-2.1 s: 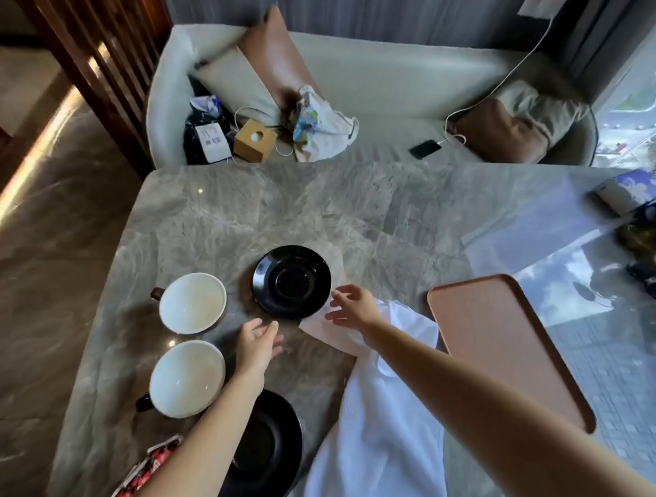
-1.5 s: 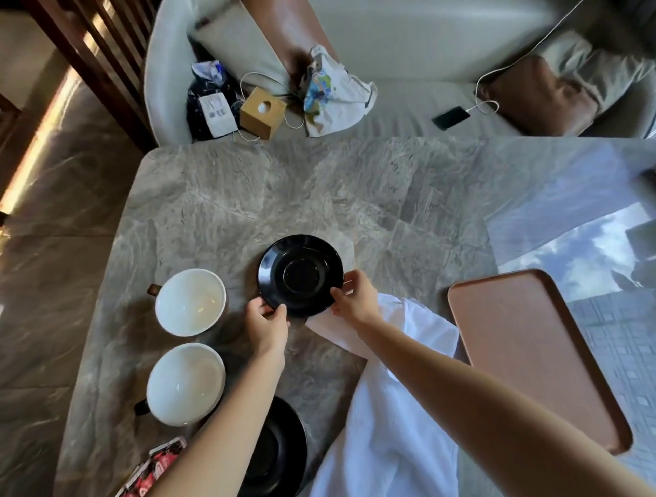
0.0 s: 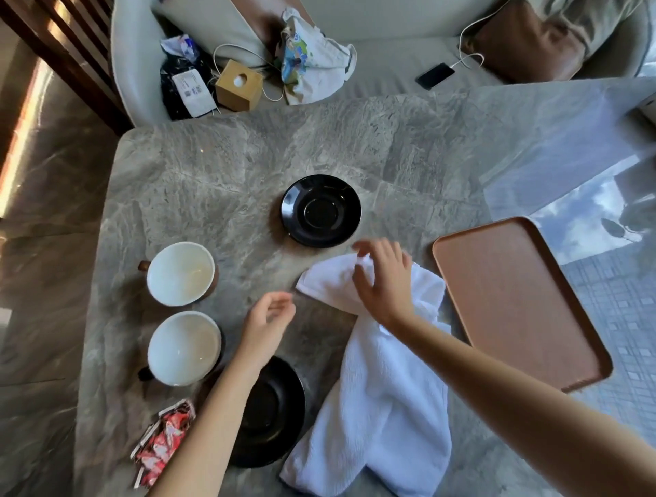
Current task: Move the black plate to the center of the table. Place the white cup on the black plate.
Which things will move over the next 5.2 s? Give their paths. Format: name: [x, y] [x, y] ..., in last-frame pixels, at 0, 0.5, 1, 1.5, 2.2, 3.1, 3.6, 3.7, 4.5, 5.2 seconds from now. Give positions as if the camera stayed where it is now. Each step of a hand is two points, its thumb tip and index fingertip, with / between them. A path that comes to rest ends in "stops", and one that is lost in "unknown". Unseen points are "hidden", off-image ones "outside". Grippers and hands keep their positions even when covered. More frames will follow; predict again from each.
large black saucer: [258, 410] [254, 411] [269, 430] [319, 433] [338, 427] [345, 428] stops
black cup with white interior: [184, 348] [184, 348] [184, 348] [184, 348] [184, 348] [184, 348] [184, 348] [184, 348] [209, 353] [325, 423]
white towel: [379, 405] [382, 414] [393, 402] [404, 386] stops
left hand: [292, 304]/[296, 297] [262, 360]/[268, 342] [253, 392]/[261, 375] [279, 416]/[282, 403] [300, 409]/[305, 400] [228, 387]/[234, 377] [153, 383]/[150, 361] [153, 377]/[151, 359] [174, 382]/[177, 379] [283, 444]/[280, 435]
right hand: [358, 268]/[353, 250] [347, 483]/outside [342, 407]/[334, 404] [356, 400]/[362, 381] [376, 391]/[344, 380] [365, 376]/[357, 372] [212, 356]/[229, 322] [196, 351]/[219, 312] [237, 354]/[224, 321] [355, 437]/[337, 390]

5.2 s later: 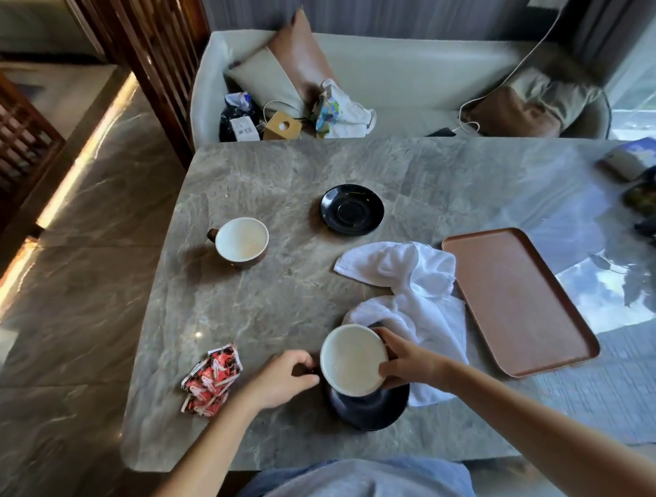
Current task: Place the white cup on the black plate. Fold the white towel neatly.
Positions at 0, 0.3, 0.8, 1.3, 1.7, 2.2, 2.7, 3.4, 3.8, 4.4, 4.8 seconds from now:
black cup with white interior: [354, 360] [366, 371] stops
brown cup with white interior: [242, 241] [242, 241] [242, 241] [242, 241] [242, 241] [242, 241] [246, 240] [346, 202] [350, 198] stops
left hand: [318, 373]/[315, 368] [328, 384]/[325, 377] [333, 386]/[331, 379] [328, 368]/[331, 368] [278, 327]/[283, 324] [215, 241]/[204, 240] [220, 233]/[216, 233] [323, 200]/[314, 198] [329, 195]/[319, 197] [328, 207]/[314, 208] [346, 282]/[337, 275]
right hand: [380, 369]/[364, 336] [389, 386]/[375, 346] [393, 390]/[377, 351] [388, 350]/[386, 340] [357, 302]/[355, 302] [270, 254]/[270, 244] [265, 243]/[268, 233] [366, 203]/[361, 195] [371, 199]/[363, 191] [375, 200]/[371, 200] [375, 239]/[367, 236]

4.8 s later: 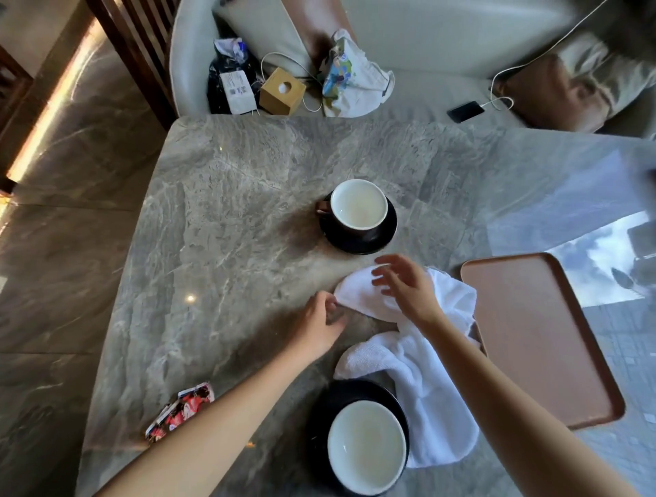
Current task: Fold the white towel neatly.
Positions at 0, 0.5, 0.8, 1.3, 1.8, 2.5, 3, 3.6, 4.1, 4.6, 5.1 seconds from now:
white towel: [425, 389] [431, 407] [448, 416] [513, 401] [425, 430] [100, 212] [218, 358] [230, 337] [233, 331] stops
left hand: [345, 315]/[335, 304] [354, 370]/[354, 370] [405, 354]/[423, 360] [422, 305]/[463, 322] [221, 332]/[248, 349] outside [122, 394]/[133, 392] [142, 316]/[152, 331] [148, 304]/[139, 329] [146, 304]/[136, 326] [220, 342]/[220, 299]
right hand: [384, 269]/[375, 264] [393, 375]/[388, 345] [407, 363]/[413, 349] [538, 381]/[564, 374] [486, 384]/[514, 374] [266, 93]/[284, 88] [296, 345]/[288, 333] [301, 289]/[295, 287] [303, 280]/[300, 277] [301, 276]/[297, 272] [208, 358]/[212, 310]

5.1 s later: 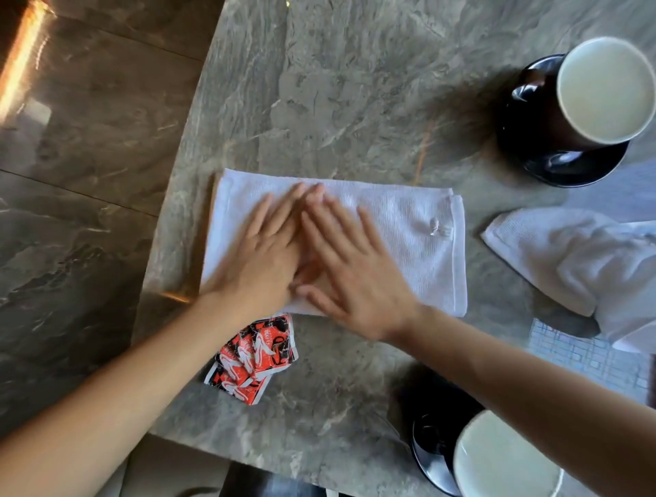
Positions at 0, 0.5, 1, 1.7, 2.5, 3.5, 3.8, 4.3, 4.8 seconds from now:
white towel: [336, 246] [337, 246] [337, 246] [341, 248] [351, 224] [349, 221] [349, 219] [351, 218] [358, 226]
left hand: [313, 259]/[324, 198] [296, 251]/[296, 196] [289, 245]/[279, 188] [293, 296]/[263, 258] [345, 242]/[335, 140] [326, 347]/[338, 333] [318, 345]/[332, 347] [331, 343]/[334, 346] [335, 311]/[327, 318]
right hand: [300, 279]/[311, 211] [364, 271]/[366, 209] [381, 268]/[381, 207] [305, 218]/[275, 191] [389, 236]/[394, 171] [432, 317]/[432, 324] [437, 317]/[426, 319] [437, 305]/[432, 292] [426, 303]/[416, 294]

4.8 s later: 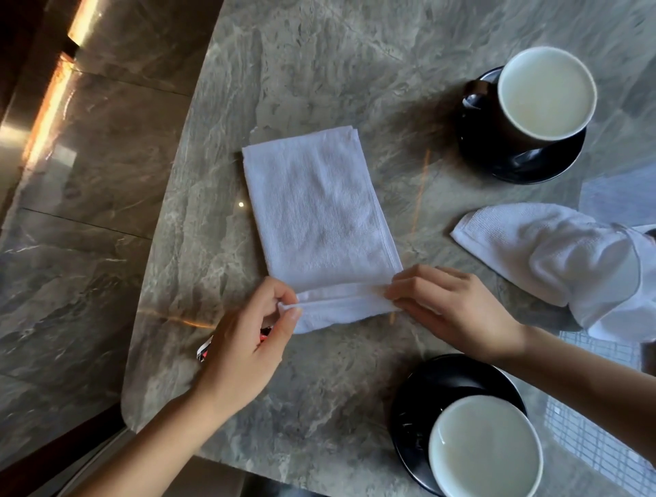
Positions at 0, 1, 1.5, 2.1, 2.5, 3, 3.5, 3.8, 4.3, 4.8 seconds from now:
white towel: [323, 231] [328, 290] [327, 288] [324, 283] [323, 286] [326, 286] [325, 285] [327, 285] [326, 266] [371, 287]
left hand: [302, 308]/[297, 316] [266, 237]/[266, 245] [268, 234]/[262, 240] [315, 316]/[296, 253] [316, 316]/[288, 256] [309, 315]/[274, 255] [299, 322]/[280, 265] [292, 362]/[294, 320] [304, 328]/[305, 305] [360, 330]/[353, 333]
right hand: [394, 300]/[384, 291] [360, 235]/[360, 234] [359, 231]/[358, 224] [317, 324]/[314, 261] [325, 313]/[329, 247] [349, 305]/[350, 239] [362, 306]/[351, 253] [388, 332]/[380, 315] [393, 257]/[381, 251] [404, 211]/[393, 199]

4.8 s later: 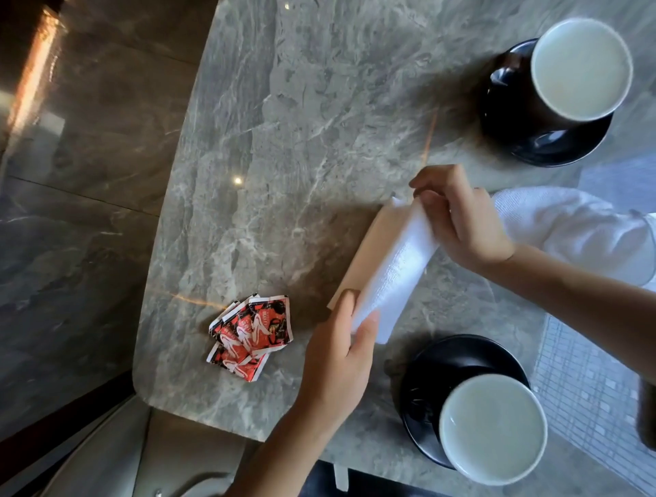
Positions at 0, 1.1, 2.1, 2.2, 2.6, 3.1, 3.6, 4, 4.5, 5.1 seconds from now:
white towel: [387, 266] [389, 259] [390, 263] [393, 258] [396, 273] [433, 280] outside [613, 450] [591, 449] [577, 446]
left hand: [377, 309]/[367, 312] [426, 336]/[417, 277] [423, 342]/[406, 279] [426, 334]/[418, 270] [380, 262]/[381, 264] [396, 278]/[388, 269] [635, 368]/[627, 336] [600, 383]/[593, 365] [581, 373]/[582, 357] [615, 322]/[569, 298]
right hand: [426, 190]/[415, 178] [398, 190]/[386, 187] [357, 185]/[360, 139] [398, 158]/[413, 121] [432, 255]/[436, 258] [424, 273]/[422, 258] outside/[635, 405] [612, 445]/[618, 422] [579, 443]/[599, 425] [625, 416]/[628, 398]

